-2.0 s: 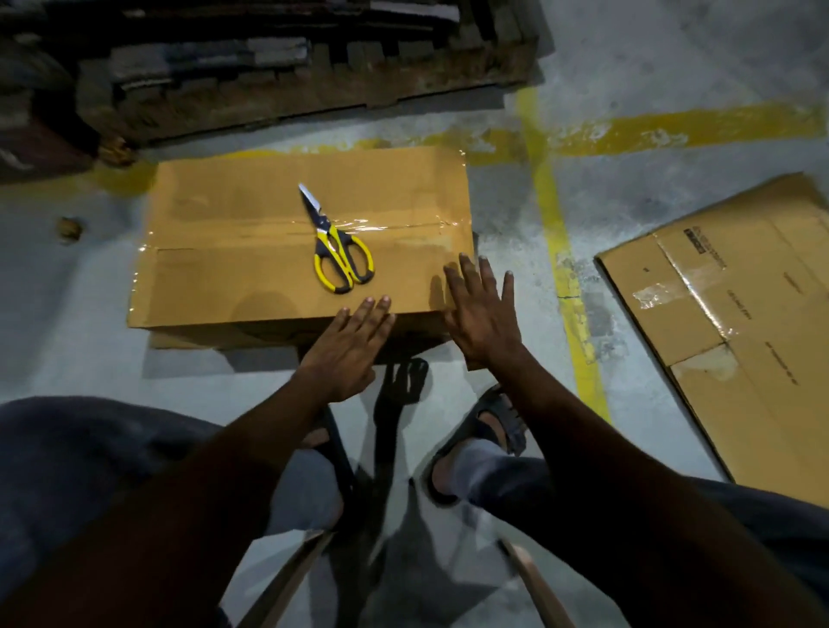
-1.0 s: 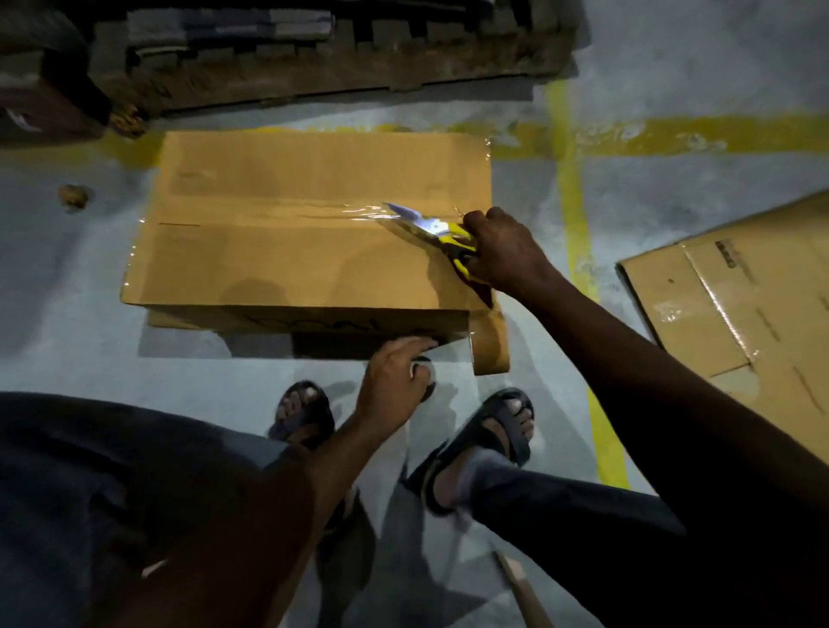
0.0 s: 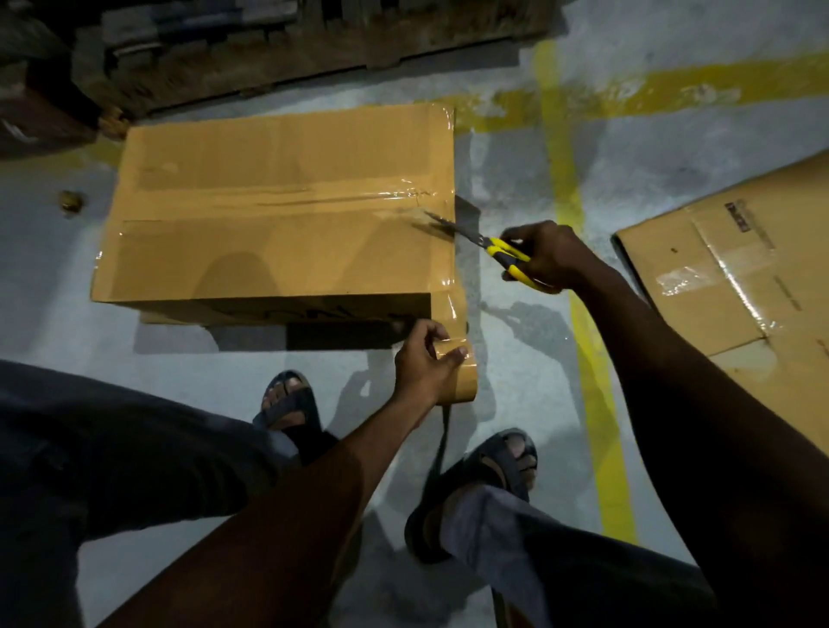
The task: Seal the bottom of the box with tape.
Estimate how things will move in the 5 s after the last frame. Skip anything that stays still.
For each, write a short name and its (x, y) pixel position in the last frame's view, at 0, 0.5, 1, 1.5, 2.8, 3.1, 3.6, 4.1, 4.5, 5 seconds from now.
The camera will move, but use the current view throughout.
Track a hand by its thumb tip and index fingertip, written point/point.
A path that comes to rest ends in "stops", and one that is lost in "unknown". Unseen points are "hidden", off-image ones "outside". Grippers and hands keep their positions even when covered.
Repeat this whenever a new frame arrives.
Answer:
yellow-handled scissors: (495, 249) (544, 319) (517, 315) (513, 315) (535, 298) (511, 252) (359, 207) (387, 231) stops
roll of brown packing tape: (455, 373) (450, 377) (450, 381) (455, 378) (429, 394) (383, 331) (233, 245) (303, 239) (313, 243) (321, 245)
left hand: (463, 351)/(448, 338) (460, 349)/(460, 312) (460, 349)/(462, 324) (462, 344)/(462, 322) (422, 389)/(453, 350) (361, 323)/(404, 280) (242, 235)/(280, 196) (314, 228)/(362, 197) (323, 228)/(373, 202) (328, 232)/(378, 203)
right hand: (496, 260)/(504, 260) (550, 337)/(534, 325) (521, 336)/(507, 319) (522, 338)/(508, 319) (532, 307)/(555, 317) (505, 270)/(520, 259) (373, 236)/(384, 223) (474, 302)/(464, 307) (456, 296)/(453, 305) (455, 305)/(445, 311)

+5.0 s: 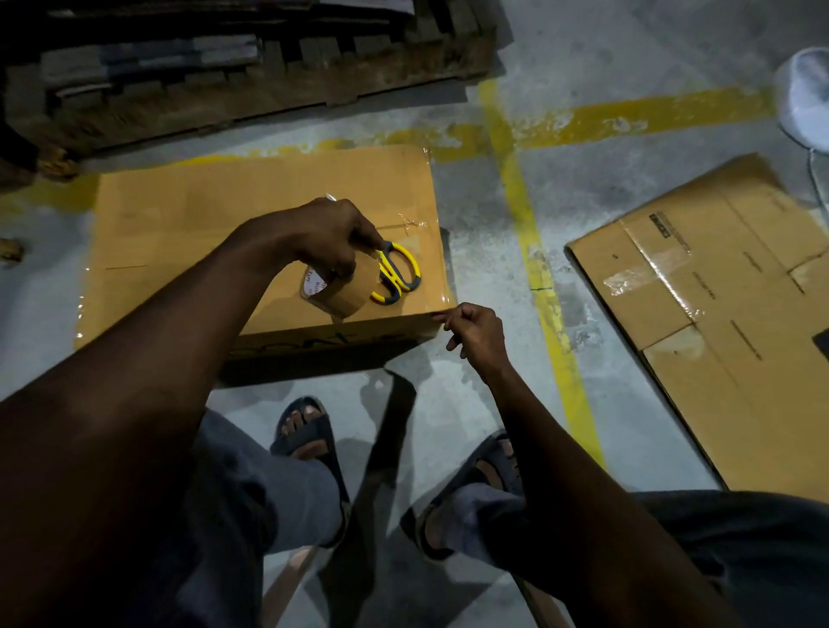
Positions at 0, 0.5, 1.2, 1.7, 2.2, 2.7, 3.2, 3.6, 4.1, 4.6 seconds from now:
yellow-handled scissors: (390, 265) (390, 265) (390, 265) (390, 265) (393, 262) (389, 251) (484, 344) (496, 371) (485, 353) (480, 359)
roll of brown packing tape: (339, 284) (341, 282) (340, 284) (332, 284) (341, 269) (320, 244) (374, 387) (390, 420) (390, 386) (381, 389)
left hand: (345, 271)/(385, 241) (350, 269)/(387, 239) (348, 272)/(386, 240) (338, 272)/(375, 240) (351, 244)/(362, 217) (326, 223)/(336, 163) (384, 376)/(403, 308) (399, 417)/(420, 340) (394, 377)/(414, 319) (391, 375)/(399, 317)
right hand: (453, 324)/(447, 330) (435, 318)/(454, 277) (451, 305)/(468, 318) (436, 294)/(457, 302) (406, 277)/(411, 250) (391, 270)/(406, 245) (506, 383)/(483, 334) (533, 409)/(479, 344) (508, 388)/(473, 337) (498, 387)/(473, 345)

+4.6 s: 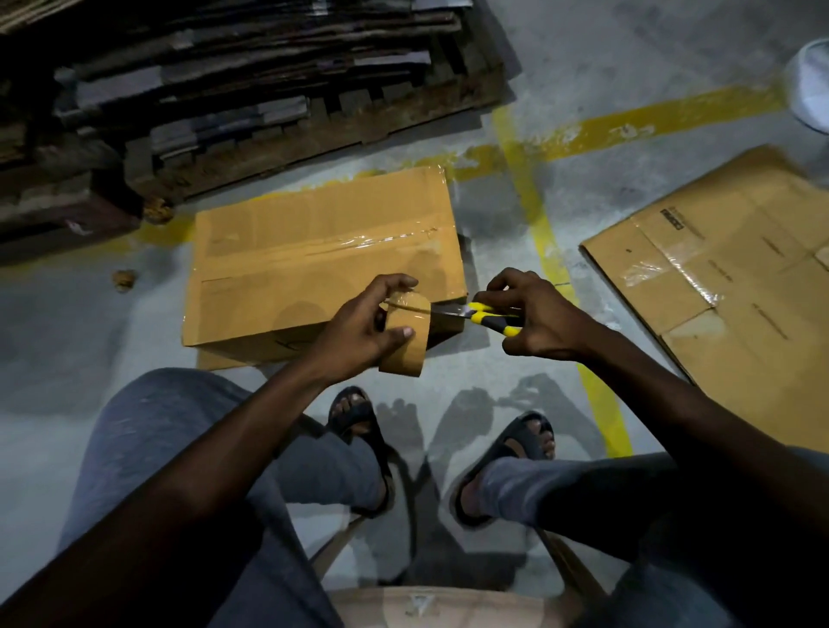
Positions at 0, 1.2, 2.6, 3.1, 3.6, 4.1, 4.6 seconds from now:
yellow-handled scissors: (477, 313) (456, 317) (516, 373) (527, 367) (540, 368) (533, 365) (547, 344)
roll of brown packing tape: (404, 337) (400, 319) (448, 348) (445, 345) (453, 351) (455, 342) (479, 321)
left hand: (411, 326)/(416, 284) (415, 322)/(401, 295) (455, 327)/(460, 307) (452, 323)/(462, 284) (448, 328)/(456, 282) (454, 315)/(443, 306) (474, 298)/(482, 291)
right hand: (493, 335)/(471, 302) (476, 342)/(453, 314) (454, 323)/(483, 331) (462, 336)/(472, 338) (467, 347)/(479, 350) (467, 339)/(477, 341) (491, 304)/(508, 320)

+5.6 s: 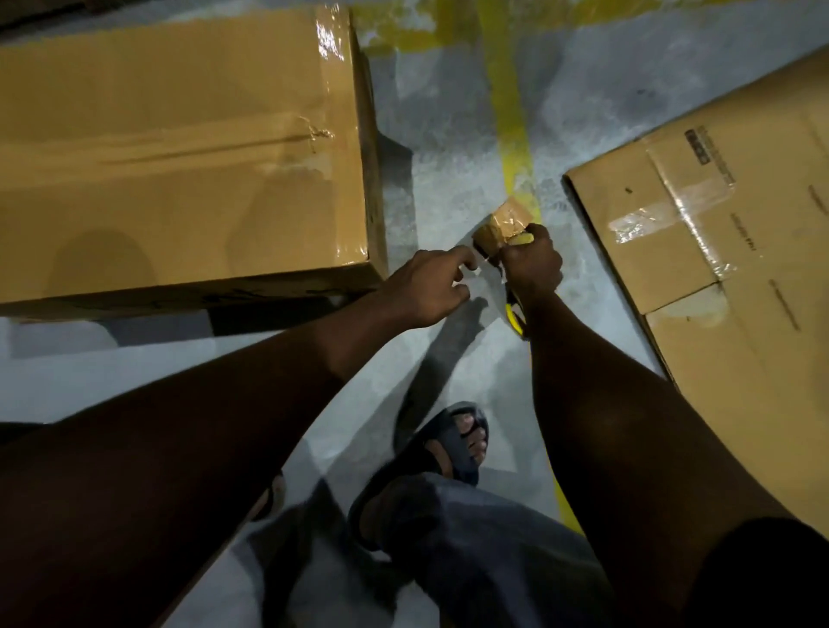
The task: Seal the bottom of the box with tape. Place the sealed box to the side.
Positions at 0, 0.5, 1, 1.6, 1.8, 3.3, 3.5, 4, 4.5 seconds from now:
brown boAt cardboard box: (155, 162) (155, 162) (155, 162) (155, 162) (178, 186) (147, 108) (145, 155) (190, 158) (105, 135)
yellow-handled scissors: (513, 300) (496, 280) (473, 296) hidden hidden (421, 340) stops
roll of brown packing tape: (503, 228) (470, 260) stops
left hand: (463, 286)/(470, 264) (438, 313)/(448, 287) (348, 319)/(365, 268) outside outside outside outside outside outside
right hand: (496, 246)/(520, 230) (504, 286)/(511, 285) (489, 298)/(507, 279) (45, 163)/(83, 111) (122, 145)/(145, 109) outside/(320, 13) (262, 51)/(321, 65) (234, 29)/(326, 60) (280, 75)/(316, 90)

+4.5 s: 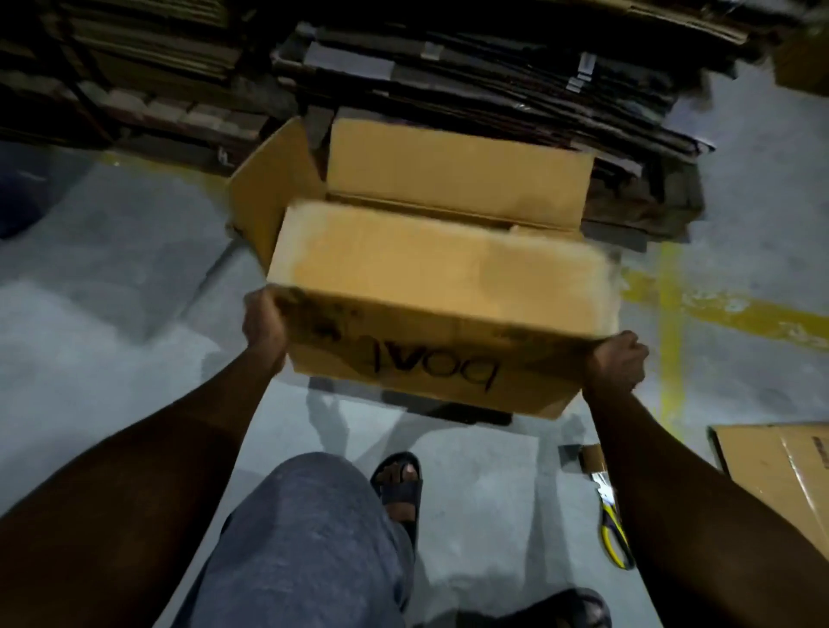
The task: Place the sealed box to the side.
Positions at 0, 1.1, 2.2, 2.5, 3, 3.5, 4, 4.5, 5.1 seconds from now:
brown boAt cardboard box: (438, 285) (423, 358) (408, 340) (419, 329) (435, 326) (417, 341) (427, 345) (428, 321) (280, 292)
left hand: (256, 289)/(265, 293) (275, 307)/(257, 303) (254, 269)/(259, 236) (274, 278)/(276, 248) (333, 345)/(331, 319) (252, 335)/(237, 347) (327, 337)/(318, 303) (340, 292)/(308, 251) (165, 288)/(114, 253)
right hand: (626, 335)/(628, 341) (521, 434)/(524, 409) (482, 221)/(499, 211) (494, 194)/(508, 175) (499, 203)/(507, 193) (465, 316)/(473, 324) (504, 338)/(510, 317) (534, 322)/(563, 318) (404, 255)/(437, 244)

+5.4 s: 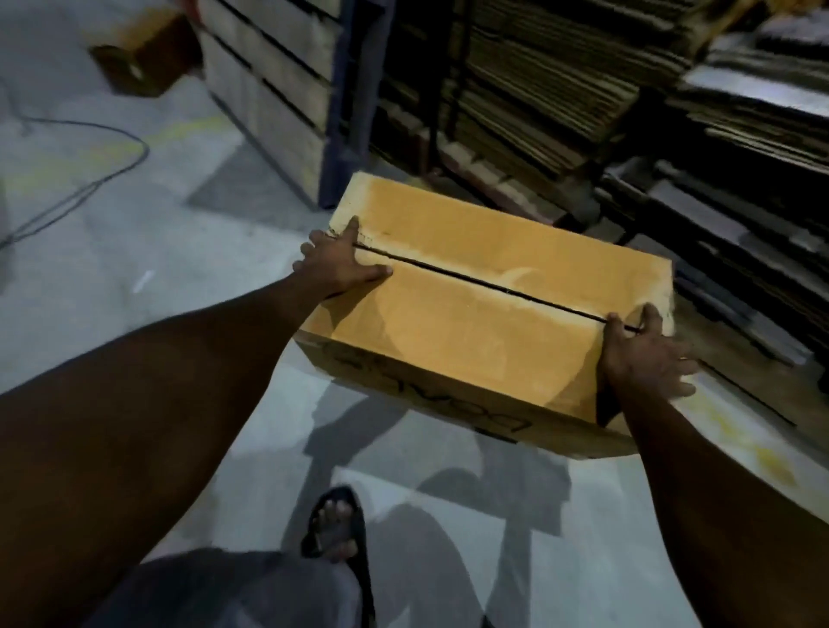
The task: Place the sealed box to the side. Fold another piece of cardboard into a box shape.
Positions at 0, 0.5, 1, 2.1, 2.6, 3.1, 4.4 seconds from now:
brown boAt cardboard box: (490, 315) (463, 276) (447, 253) (559, 431) (559, 431) hidden hidden

